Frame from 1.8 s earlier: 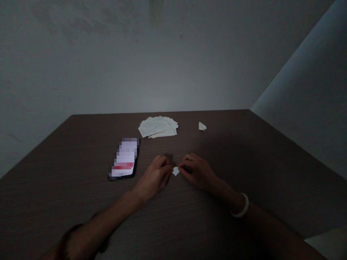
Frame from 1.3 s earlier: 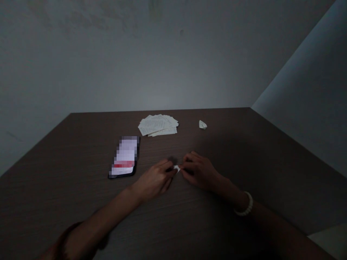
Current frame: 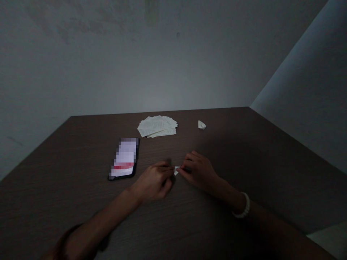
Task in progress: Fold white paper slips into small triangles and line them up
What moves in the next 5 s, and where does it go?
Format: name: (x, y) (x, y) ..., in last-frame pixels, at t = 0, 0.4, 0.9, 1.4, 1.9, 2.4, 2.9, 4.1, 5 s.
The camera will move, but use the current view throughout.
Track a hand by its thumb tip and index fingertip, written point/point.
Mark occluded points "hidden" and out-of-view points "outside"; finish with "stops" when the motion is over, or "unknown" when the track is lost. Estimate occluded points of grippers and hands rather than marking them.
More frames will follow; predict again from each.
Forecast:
folded white paper slip: (177, 170) (176, 171) (177, 170) (177, 169) (177, 170) (176, 172) (174, 164) stops
left hand: (171, 180)/(175, 181) (170, 179)/(176, 178) (171, 179)/(177, 177) (170, 183)/(176, 179) (169, 184)/(176, 180) (172, 174)/(177, 173) (167, 164)/(170, 162) (171, 164)/(172, 162) (173, 165)/(175, 165)
right hand: (179, 170)/(184, 171) (178, 170)/(178, 172) (180, 169)/(185, 172) (181, 169)/(189, 174) (180, 172)/(187, 173) (182, 172)/(182, 170) (181, 169)/(182, 170) (177, 171)/(175, 167) (177, 171)/(174, 167)

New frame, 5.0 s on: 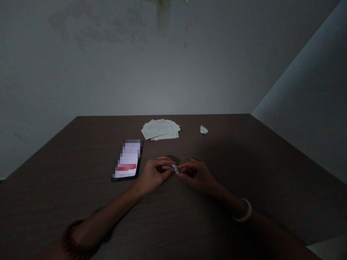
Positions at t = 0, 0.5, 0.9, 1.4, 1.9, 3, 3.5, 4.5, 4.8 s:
folded white paper slip: (176, 169) (178, 170) (177, 173) (178, 174) stops
left hand: (176, 168)/(178, 168) (174, 168)/(180, 165) (174, 171)/(180, 171) (174, 177)/(182, 177) (174, 179)/(180, 181) (174, 188)/(178, 187) (178, 182)/(178, 183) (177, 175)/(178, 178) (177, 176)/(175, 181)

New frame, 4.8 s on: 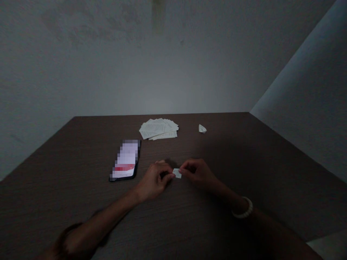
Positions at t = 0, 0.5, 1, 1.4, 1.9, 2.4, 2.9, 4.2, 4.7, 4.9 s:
folded white paper slip: (177, 173) (178, 173) (176, 169) (176, 172) (176, 170) (177, 169) (178, 170) (178, 165) (175, 172) (176, 172)
left hand: (175, 174)/(173, 179) (176, 176)/(172, 184) (175, 172)/(172, 181) (177, 172)/(176, 178) (175, 170)/(177, 173) (174, 169)/(176, 172) (176, 169)/(176, 174) (173, 168)/(174, 165) (168, 175)/(176, 168) (172, 172)/(174, 171)
right hand: (180, 171)/(180, 174) (181, 171)/(182, 174) (180, 170)/(180, 173) (179, 173)/(179, 175) (181, 171)/(179, 172) (182, 169)/(181, 171) (184, 171)/(181, 172) (186, 168)/(183, 164) (185, 173)/(176, 167) (185, 175)/(176, 170)

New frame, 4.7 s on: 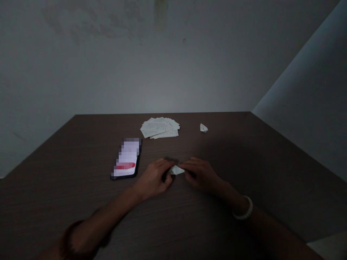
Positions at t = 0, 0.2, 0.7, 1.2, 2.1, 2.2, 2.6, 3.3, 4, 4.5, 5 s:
left hand: (170, 174)/(177, 167) (173, 171)/(176, 170) (175, 173)/(176, 174) (175, 179)/(177, 176) (175, 176)/(176, 174) (175, 176)/(176, 175) (176, 174)/(177, 176) (177, 174)/(175, 181) (175, 174)/(178, 177) (172, 179)/(178, 176) (171, 182)/(179, 180)
right hand: (187, 172)/(178, 166) (186, 174)/(177, 169) (182, 172)/(180, 173) (183, 173)/(182, 175) (181, 175)/(179, 172) (181, 175)/(179, 173) (180, 175)/(182, 174) (180, 174)/(182, 176) (181, 172)/(181, 174) (182, 173)/(183, 173) (184, 171)/(184, 172)

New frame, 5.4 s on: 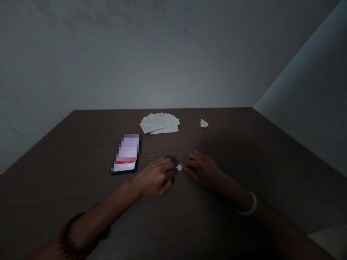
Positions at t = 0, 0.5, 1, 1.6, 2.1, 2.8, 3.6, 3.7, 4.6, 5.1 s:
left hand: (172, 179)/(178, 176) (172, 179)/(179, 176) (173, 179)/(180, 176) (172, 179)/(181, 172) (172, 179)/(179, 173) (172, 177)/(178, 171) (174, 179)/(179, 172) (173, 180)/(178, 173) (172, 177)/(178, 173) (174, 177)/(182, 170)
right hand: (184, 168)/(184, 169) (188, 171)/(185, 171) (192, 173)/(185, 170) (190, 169)/(194, 171) (191, 170)/(180, 167) (192, 176)/(182, 172) (193, 175)/(181, 171) (193, 176)/(181, 171) (185, 167)/(182, 166) (190, 168)/(188, 167)

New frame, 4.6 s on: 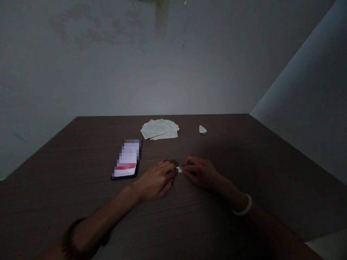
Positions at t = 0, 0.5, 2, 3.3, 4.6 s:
left hand: (172, 181)/(178, 177) (174, 180)/(182, 174) (174, 171)/(172, 174) (173, 169)/(175, 166) (173, 169)/(175, 163)
right hand: (185, 172)/(182, 171) (190, 172)/(187, 172) (180, 170)/(182, 169) (182, 170)/(180, 162) (184, 162)/(183, 164)

